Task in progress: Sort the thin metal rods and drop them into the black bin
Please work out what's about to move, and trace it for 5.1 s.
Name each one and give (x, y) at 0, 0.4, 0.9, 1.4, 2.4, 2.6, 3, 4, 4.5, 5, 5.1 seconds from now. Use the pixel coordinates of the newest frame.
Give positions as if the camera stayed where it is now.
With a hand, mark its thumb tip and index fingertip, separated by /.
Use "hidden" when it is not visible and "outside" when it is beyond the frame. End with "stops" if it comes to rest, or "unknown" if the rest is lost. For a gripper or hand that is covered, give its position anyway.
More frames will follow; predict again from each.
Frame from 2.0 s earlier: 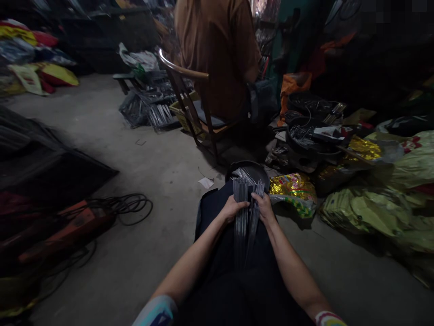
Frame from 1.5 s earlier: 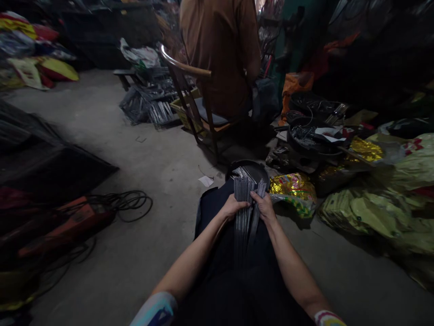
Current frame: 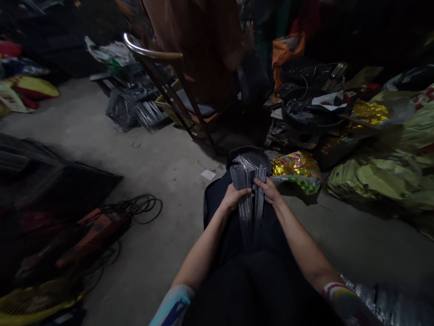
bundle of thin metal rods: (248, 203) (248, 205) (247, 201) (243, 200) (244, 199) (242, 196) (237, 201) (249, 193) (252, 191) (249, 193) (249, 194)
left hand: (252, 190)/(249, 184) (252, 190)/(249, 184) (250, 192)/(247, 185) (249, 193)/(245, 185) (251, 196)/(249, 183) (249, 199)/(249, 182) (242, 198)/(241, 189) (258, 195)/(254, 193) (261, 195)/(255, 192) unknown
right hand: (254, 180)/(255, 181) (249, 181)/(252, 181) (251, 182)/(251, 184) (245, 184)/(246, 185) (246, 184)/(244, 181) (243, 186)/(241, 184) (242, 187)/(241, 186) (252, 187)/(252, 183) (260, 185)/(256, 182) (254, 188)/(250, 184) (252, 188)/(249, 183)

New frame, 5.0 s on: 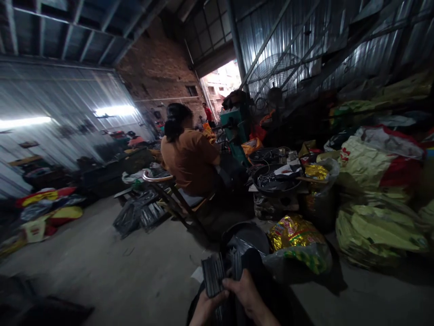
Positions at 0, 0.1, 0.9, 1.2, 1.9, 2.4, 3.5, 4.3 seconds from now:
bundle of thin metal rods: (221, 288) (222, 290) (222, 311) (221, 308) stops

